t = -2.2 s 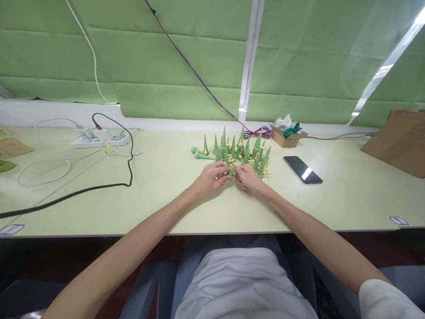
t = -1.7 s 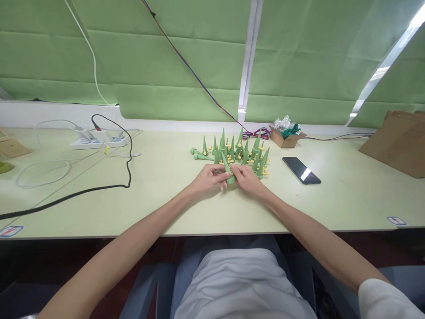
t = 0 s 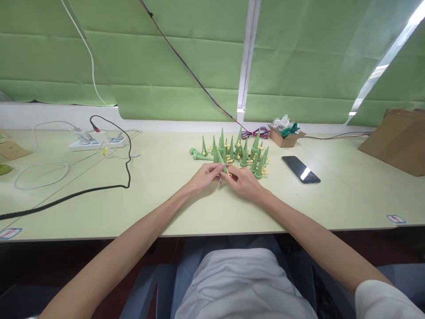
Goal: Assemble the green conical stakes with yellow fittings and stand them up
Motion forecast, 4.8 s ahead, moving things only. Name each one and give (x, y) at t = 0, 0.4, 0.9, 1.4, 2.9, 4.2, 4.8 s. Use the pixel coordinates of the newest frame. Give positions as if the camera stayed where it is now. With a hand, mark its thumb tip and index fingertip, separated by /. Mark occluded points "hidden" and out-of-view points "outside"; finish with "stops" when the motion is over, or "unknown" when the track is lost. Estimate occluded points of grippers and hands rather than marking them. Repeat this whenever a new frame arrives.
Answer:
left hand: (227, 166)/(231, 174) (228, 165)/(232, 173) (228, 164)/(224, 173) (226, 168)/(224, 169) (222, 163)/(221, 161) (226, 167)/(223, 170) (228, 167)/(224, 169)
right hand: (223, 173)/(234, 182) (221, 175)/(233, 182) (224, 168)/(236, 178) (241, 163)/(237, 164) (237, 173)/(234, 174) (234, 164)/(231, 168) (230, 166)/(229, 168)

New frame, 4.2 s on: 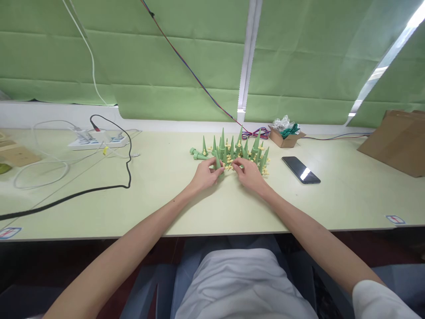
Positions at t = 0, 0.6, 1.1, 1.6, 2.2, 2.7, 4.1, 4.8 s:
right hand: (234, 165)/(231, 168) (231, 166)/(229, 168) (230, 165)/(232, 173) (230, 162)/(233, 172) (230, 164)/(235, 175) (229, 163)/(231, 169) (228, 168)/(228, 169) (228, 164)/(236, 179)

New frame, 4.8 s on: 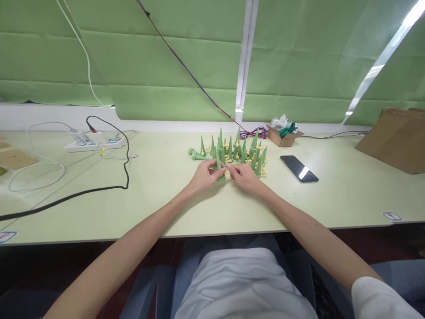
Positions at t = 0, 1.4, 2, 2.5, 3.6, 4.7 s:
green conical stake: (219, 166) (218, 164) (220, 167) (222, 165) (236, 163) (237, 162)
left hand: (228, 168)/(225, 172) (227, 165)/(224, 168) (228, 169)/(224, 172) (228, 170)/(223, 174) (229, 170)/(225, 163) (199, 158)/(198, 156)
right hand: (227, 164)/(234, 179) (227, 166)/(229, 173) (229, 166)/(233, 175) (228, 164)/(234, 176) (237, 157)/(240, 159) (241, 154)/(238, 158)

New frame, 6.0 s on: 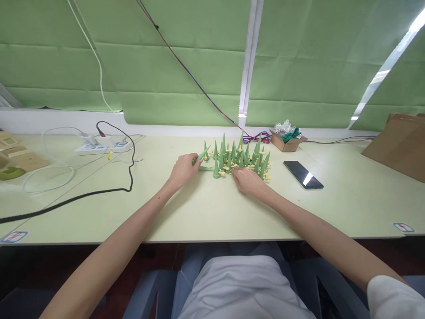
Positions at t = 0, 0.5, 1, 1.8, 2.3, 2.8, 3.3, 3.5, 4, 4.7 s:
green conical stake: (201, 157) (219, 147) (236, 179) (231, 168) (227, 175) stops
small yellow fitting: hidden hidden (247, 178) (239, 177) (242, 176) (240, 176) (241, 176) (241, 176) (239, 173) (237, 174)
left hand: (201, 160)/(198, 166) (221, 151)/(219, 153) (238, 183)/(230, 188) (234, 174)/(223, 182) (230, 177)/(229, 181) (231, 179)/(232, 178) (232, 175)/(230, 169) (232, 167)/(227, 167) (228, 163)/(222, 174) (231, 174)/(223, 180)
right hand: (237, 178)/(235, 179) (237, 180)/(236, 182) (256, 180)/(246, 176) (244, 181)/(237, 181) (240, 176)/(238, 178) (239, 176)/(239, 179) (240, 175)/(240, 177) (240, 174)/(240, 176) (240, 173)/(236, 174) (237, 175)/(238, 177)

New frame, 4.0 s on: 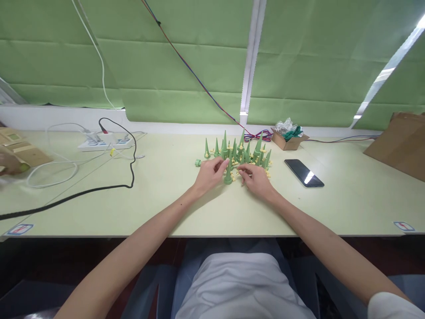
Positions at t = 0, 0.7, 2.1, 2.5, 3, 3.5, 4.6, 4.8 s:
left hand: (229, 161)/(223, 172) (232, 171)/(224, 178) (235, 170)/(225, 177) (234, 172)/(225, 178) (235, 171)/(225, 177) (235, 170)/(227, 177) (237, 168)/(229, 183) (238, 172)/(227, 183)
right hand: (241, 171)/(237, 172) (238, 173)/(239, 175) (237, 173)/(240, 178) (237, 173)/(242, 180) (238, 169)/(244, 179) (238, 170)/(241, 177) (241, 165)/(243, 175) (241, 166)/(245, 176)

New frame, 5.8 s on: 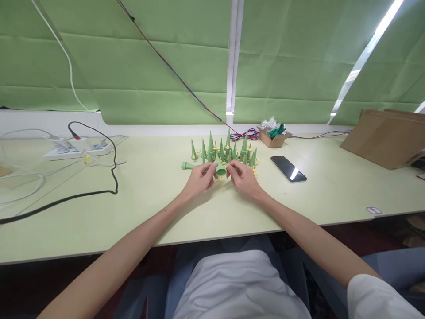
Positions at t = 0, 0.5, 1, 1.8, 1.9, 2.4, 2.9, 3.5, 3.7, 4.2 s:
left hand: (218, 163)/(214, 177) (222, 172)/(217, 177) (221, 172)/(220, 169) (222, 170)/(216, 179) (223, 173)/(217, 178) (222, 172)/(220, 167) (222, 169)/(219, 180) (225, 178)/(217, 180) (225, 175)/(220, 172) (223, 170)/(218, 183)
right hand: (227, 165)/(229, 175) (227, 169)/(231, 178) (227, 165)/(234, 179) (227, 167)/(233, 179) (228, 166)/(234, 178) (230, 162)/(235, 176) (228, 167)/(231, 176) (227, 167)/(239, 178) (227, 165)/(237, 177) (227, 166)/(232, 177)

